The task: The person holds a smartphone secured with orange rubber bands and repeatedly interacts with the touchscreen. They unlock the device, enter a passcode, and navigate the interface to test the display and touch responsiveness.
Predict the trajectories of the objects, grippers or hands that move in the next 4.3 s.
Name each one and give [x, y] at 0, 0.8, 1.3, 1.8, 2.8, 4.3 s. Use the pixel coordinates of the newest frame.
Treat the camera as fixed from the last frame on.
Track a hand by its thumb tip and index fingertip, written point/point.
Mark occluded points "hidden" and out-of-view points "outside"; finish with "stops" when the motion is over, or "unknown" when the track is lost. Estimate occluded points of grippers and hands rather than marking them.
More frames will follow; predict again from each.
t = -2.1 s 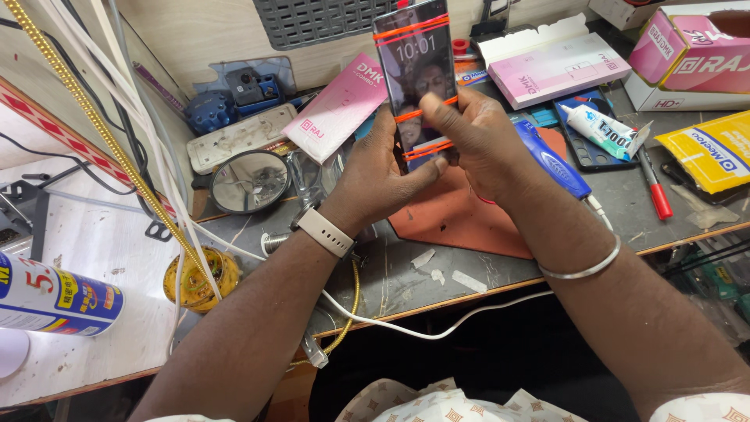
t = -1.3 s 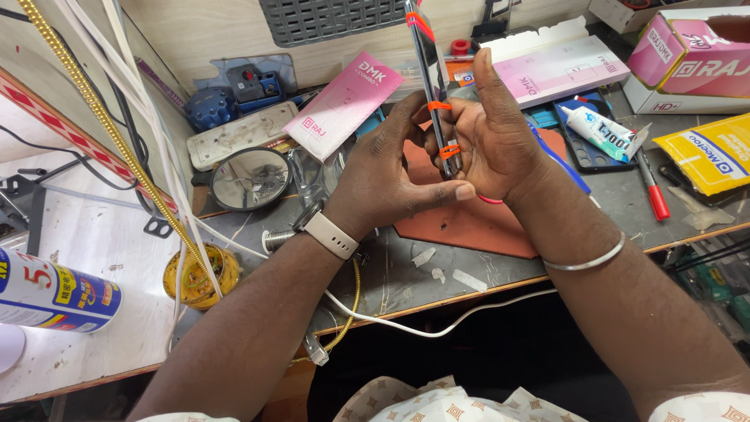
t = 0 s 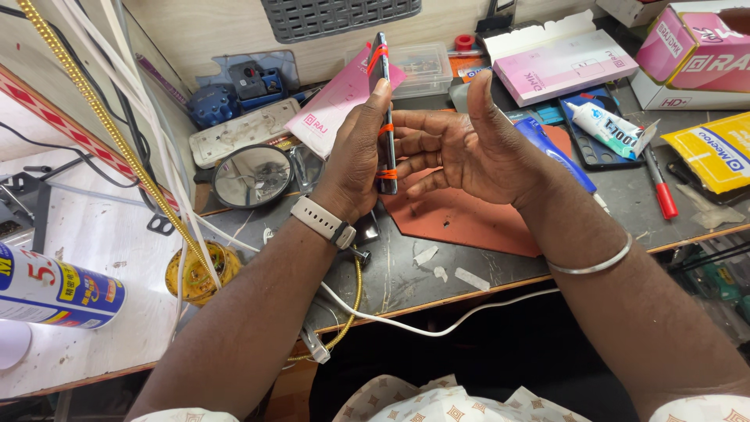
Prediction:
smartphone wrapped in orange rubber bands: [384, 115] [399, 129] [416, 117] [421, 118] [416, 118] [429, 125]
left hand: [379, 83]/[400, 104] [355, 79]/[394, 81] [367, 90]/[400, 77] [413, 112]/[415, 96] [404, 103]/[403, 90] [422, 124]/[407, 58]
right hand: [494, 77]/[378, 123] [443, 92]/[389, 125] [471, 70]/[403, 85] [476, 67]/[406, 97] [471, 68]/[408, 79] [461, 75]/[414, 85]

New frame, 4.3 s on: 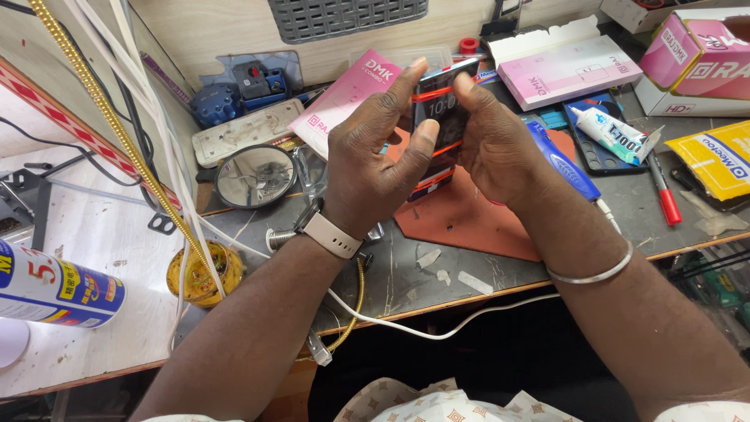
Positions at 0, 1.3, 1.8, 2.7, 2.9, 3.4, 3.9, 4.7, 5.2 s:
smartphone wrapped in orange rubber bands: [437, 129] [431, 129] [431, 127] [431, 122] [431, 121] [430, 128] [431, 126] [425, 120] [425, 120]
left hand: [431, 129]/[418, 62] [409, 102]/[407, 96] [416, 116]/[411, 89] [414, 140]/[401, 58] [424, 131]/[402, 62] [417, 102]/[410, 108] [420, 121]/[413, 96] [432, 147]/[393, 71] [391, 100]/[412, 91]
right hand: [470, 79]/[422, 89] [429, 142]/[419, 115] [428, 137]/[417, 113] [432, 134]/[423, 110] [430, 135]/[420, 111] [425, 143]/[415, 116] [424, 141]/[413, 110] [483, 77]/[418, 87] [471, 77]/[423, 98]

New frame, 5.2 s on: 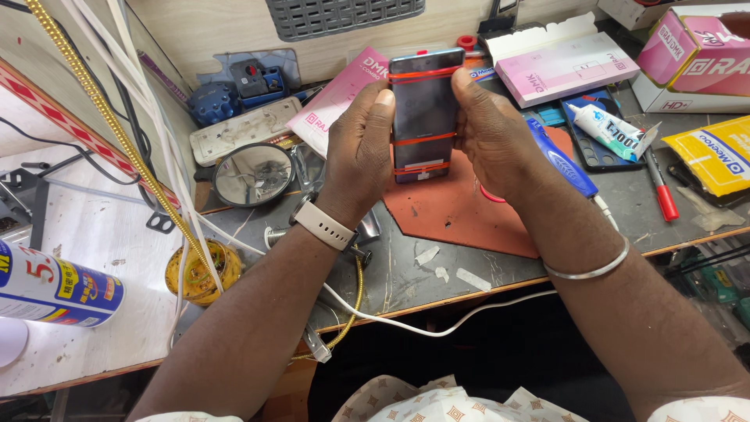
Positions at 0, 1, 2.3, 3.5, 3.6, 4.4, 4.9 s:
smartphone wrapped in orange rubber bands: [423, 116] [424, 120] [421, 118] [419, 115] [417, 113] [416, 117] [414, 133]
left hand: [388, 96]/[409, 86] [388, 98]/[420, 95] [397, 104]/[407, 94] [411, 151]/[402, 102] [413, 152]/[400, 101] [414, 125]/[413, 100] [385, 97]/[410, 102]
right hand: [469, 72]/[421, 94] [438, 118]/[423, 97] [419, 133]/[416, 120] [435, 108]/[416, 114] [420, 146]/[419, 113] [425, 171]/[421, 120] [420, 162]/[416, 113]

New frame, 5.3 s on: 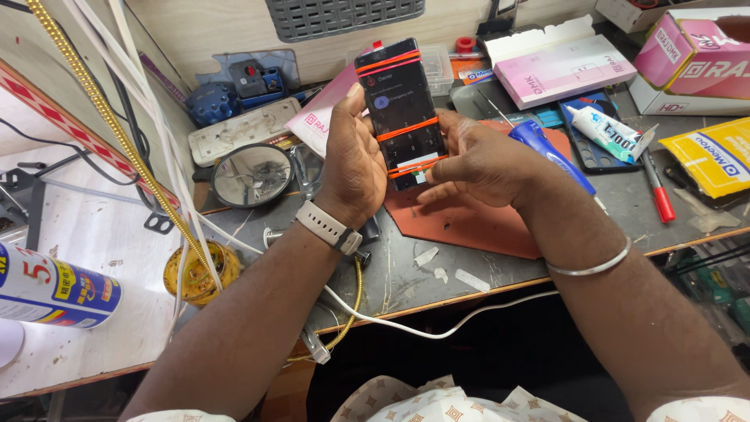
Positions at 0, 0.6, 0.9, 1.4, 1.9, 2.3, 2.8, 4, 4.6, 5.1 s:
smartphone wrapped in orange rubber bands: [402, 116] [427, 80] [425, 80] [422, 86] [403, 96] [405, 109] [411, 111] [415, 115] [416, 132] [430, 144]
left hand: [354, 87]/[396, 78] [417, 144]/[415, 106] [419, 135]/[419, 107] [416, 123]/[415, 114] [427, 115]/[402, 114] [386, 94]/[454, 109] [413, 101]/[435, 121] [386, 96]/[418, 89] [420, 114]/[436, 136] [437, 136]/[447, 150]
right hand: [427, 177]/[405, 128] [452, 101]/[424, 97] [434, 130]/[426, 104] [434, 121]/[424, 105] [473, 95]/[401, 115] [542, 41]/[469, 86] [484, 73]/[437, 94] [424, 184]/[428, 73] [456, 103]/[453, 86] [457, 93]/[461, 65]

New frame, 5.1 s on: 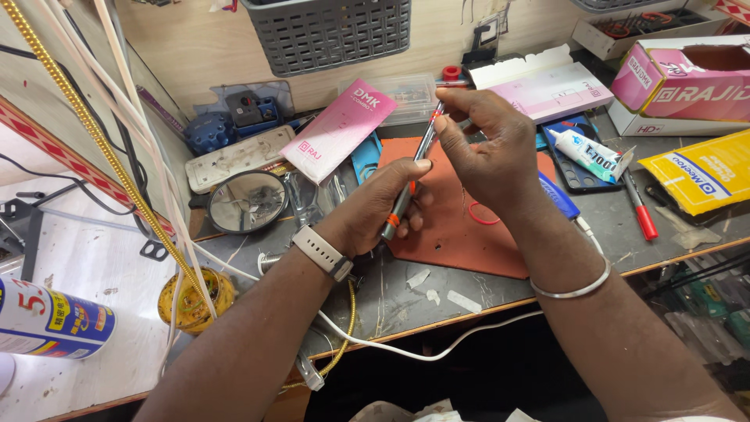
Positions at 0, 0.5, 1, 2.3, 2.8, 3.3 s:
smartphone wrapped in orange rubber bands: [414, 168] [415, 175] [404, 159] [407, 174] [431, 188] [429, 201]
left hand: [420, 160]/[431, 172] [425, 167]/[429, 183] [432, 171]/[399, 138] [391, 152]/[382, 142] [401, 150]/[354, 120] [423, 177]/[396, 159]
right hand: [436, 121]/[439, 95] [445, 116]/[443, 105] [433, 128]/[429, 115] [417, 155]/[423, 135] [429, 158]/[426, 152] [424, 176]/[432, 167]

